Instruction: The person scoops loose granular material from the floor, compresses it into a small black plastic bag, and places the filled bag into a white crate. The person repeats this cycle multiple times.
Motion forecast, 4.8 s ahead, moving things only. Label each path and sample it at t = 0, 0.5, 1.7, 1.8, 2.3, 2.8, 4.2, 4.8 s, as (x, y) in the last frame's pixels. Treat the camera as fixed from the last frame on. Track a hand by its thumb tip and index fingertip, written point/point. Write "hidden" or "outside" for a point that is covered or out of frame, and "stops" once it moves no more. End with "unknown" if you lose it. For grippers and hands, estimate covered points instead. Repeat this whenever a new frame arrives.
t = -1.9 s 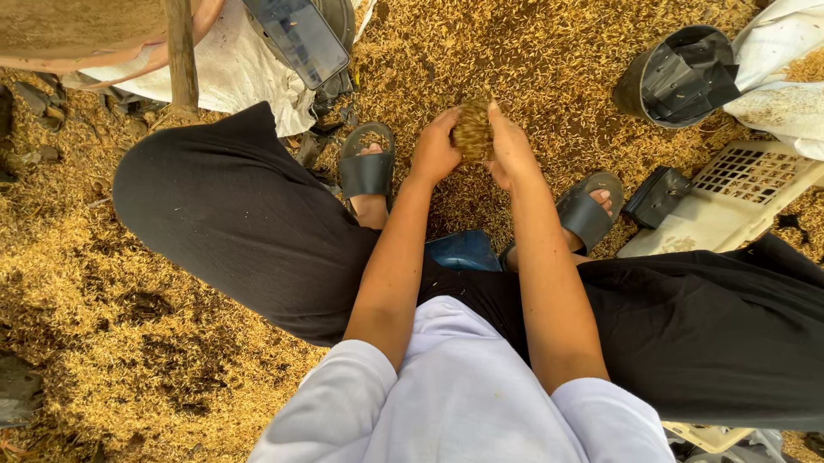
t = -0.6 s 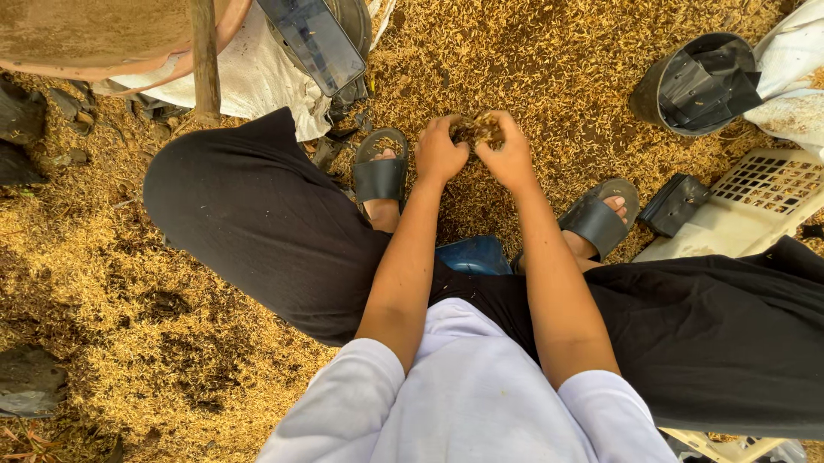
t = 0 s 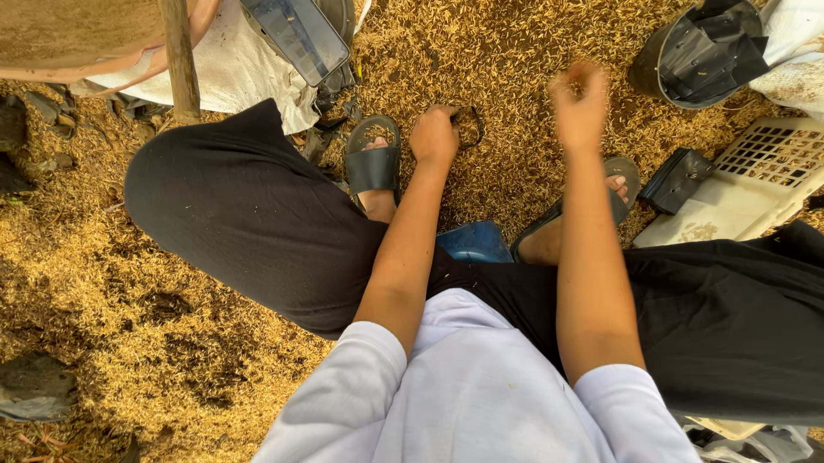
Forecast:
left hand: (455, 127)/(455, 108) (477, 118)/(480, 103) (463, 109)/(466, 100) (463, 109)/(466, 100) (462, 126)/(434, 119) (450, 124)/(449, 119) (471, 113)/(466, 97) (453, 98)/(471, 101)
right hand: (542, 77)/(570, 53) (500, 152)/(492, 134) (452, 169)/(463, 121) (453, 160)/(456, 121) (477, 164)/(489, 147) (468, 130)/(470, 101) (453, 169)/(467, 125) (428, 187)/(457, 144)

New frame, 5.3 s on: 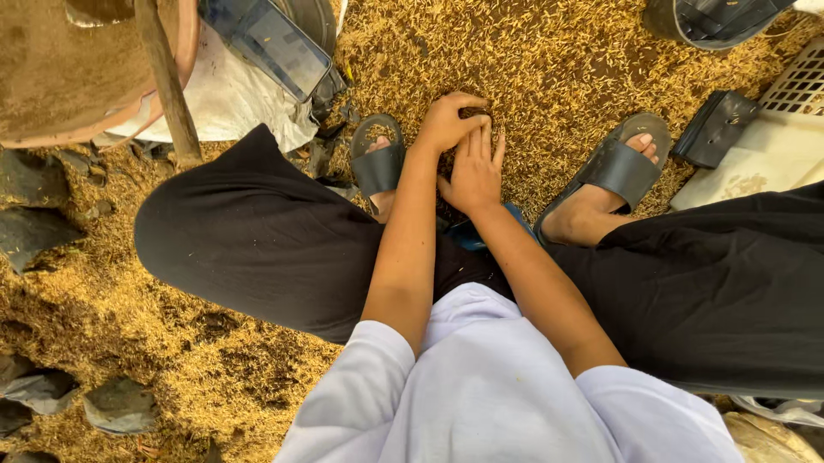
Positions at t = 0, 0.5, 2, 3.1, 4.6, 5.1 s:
left hand: (489, 111)/(490, 97) (474, 76)/(458, 73) (455, 115)/(441, 130) (466, 133)/(476, 145) (475, 101)/(469, 88) (465, 97)/(469, 85)
right hand: (436, 176)/(469, 121) (473, 152)/(471, 115) (484, 153)/(463, 121) (470, 141)/(461, 134) (494, 138)/(493, 129) (469, 126)/(478, 97)

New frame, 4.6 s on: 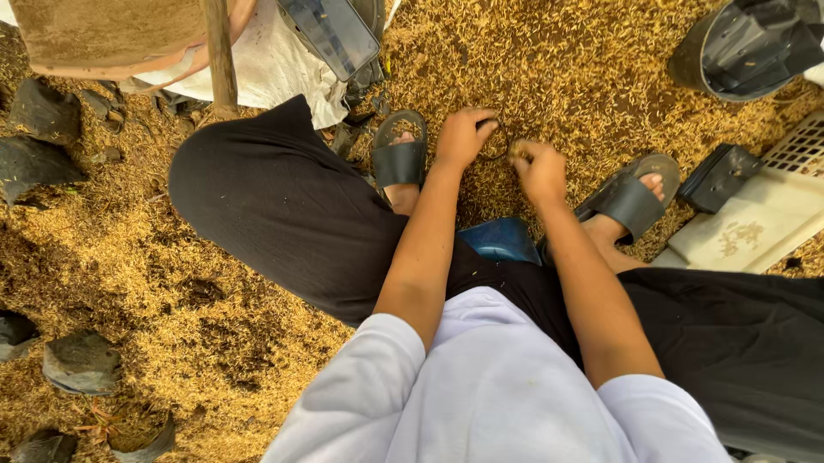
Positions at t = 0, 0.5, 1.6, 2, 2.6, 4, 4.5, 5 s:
left hand: (500, 119)/(496, 106) (491, 113)/(497, 103) (485, 139)/(488, 114) (490, 126)/(485, 105) (495, 128)/(482, 103) (487, 110)/(481, 106) (488, 111)/(486, 109) (478, 131)/(464, 136)
right hand: (511, 157)/(511, 150) (490, 141)/(503, 116) (498, 143)/(501, 131) (499, 131)/(503, 124) (513, 124)/(514, 121) (499, 128)/(516, 96) (483, 178)/(490, 124) (495, 182)/(488, 136)

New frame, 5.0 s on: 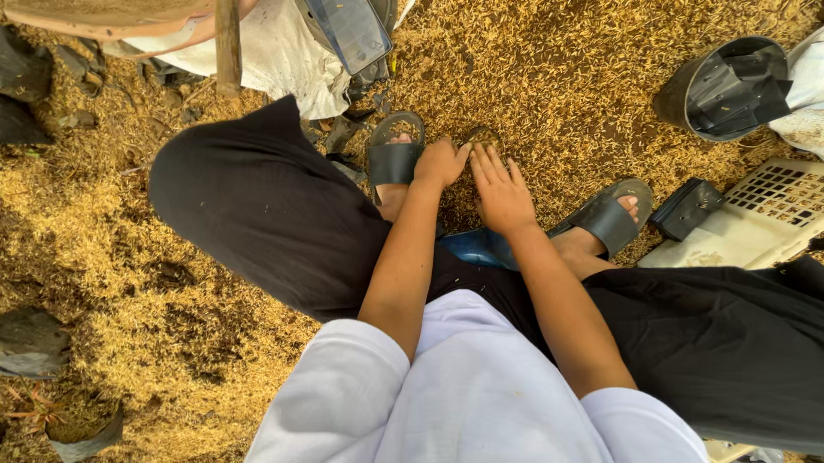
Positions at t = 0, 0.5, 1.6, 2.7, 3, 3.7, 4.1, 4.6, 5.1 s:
small black plastic bag: (479, 144) (480, 154) (490, 143) (477, 152) (479, 147) (474, 153) (433, 98) (422, 109) (461, 122)
left hand: (470, 141)/(456, 144) (475, 141)/(468, 144) (499, 119)/(500, 123) (472, 133)/(473, 130) (483, 117)/(491, 126) (482, 132)/(483, 127) (419, 78)/(418, 65) (406, 91)/(404, 81) (458, 98)/(458, 90)
right hand: (481, 192)/(480, 147) (482, 179)/(471, 150) (459, 183)/(500, 135) (464, 195)/(471, 148) (443, 198)/(469, 153) (458, 175)/(474, 149) (453, 199)/(454, 202) (470, 113)/(472, 97) (478, 178)/(466, 160)

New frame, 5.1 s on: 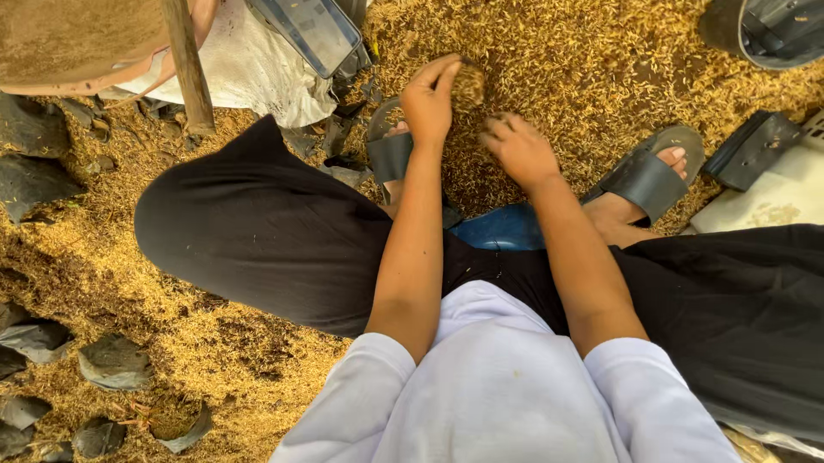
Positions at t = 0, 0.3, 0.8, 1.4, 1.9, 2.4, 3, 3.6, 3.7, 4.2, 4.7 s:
small black plastic bag: (465, 87) (505, 96) (457, 101) (462, 90) (496, 98) (481, 103) (500, 96) (506, 105) (507, 106) (503, 103) (500, 110)
dirty flat black plastic scrap: hidden hidden hidden (539, 125) (745, 85) (813, 70) stops
left hand: (456, 62)/(456, 52) (509, 66)/(510, 61) (444, 77)/(447, 68) (452, 65)/(457, 62) (491, 76)/(482, 64) (473, 79)/(462, 87) (490, 76)/(485, 81) (507, 84)/(505, 77) (507, 81)/(505, 79) (501, 82)/(502, 80) (492, 92)/(469, 101)
right hand: (496, 143)/(479, 126) (546, 92)/(555, 76) (481, 153)/(480, 141) (568, 114)/(564, 107) (754, 100)/(725, 109) (531, 133)/(518, 107) (511, 116)/(534, 78) (491, 154)/(511, 95) (492, 154)/(512, 97) (489, 157)/(505, 95) (519, 119)/(527, 78)

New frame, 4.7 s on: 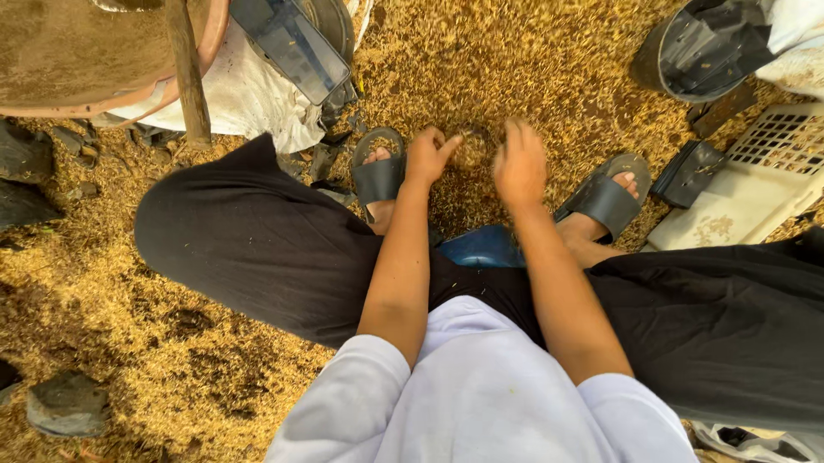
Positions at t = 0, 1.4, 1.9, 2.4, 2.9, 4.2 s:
small black plastic bag: (472, 147) (467, 143) (464, 144) (487, 97) hidden hidden
left hand: (464, 131)/(445, 139) (459, 123)/(456, 126) (455, 123)/(447, 123) (417, 75)/(439, 79) (435, 76)/(456, 97) (424, 120)/(408, 103)
right hand: (489, 154)/(494, 119) (456, 187)/(466, 136) (464, 145)/(471, 120) (514, 73)/(507, 68) unknown

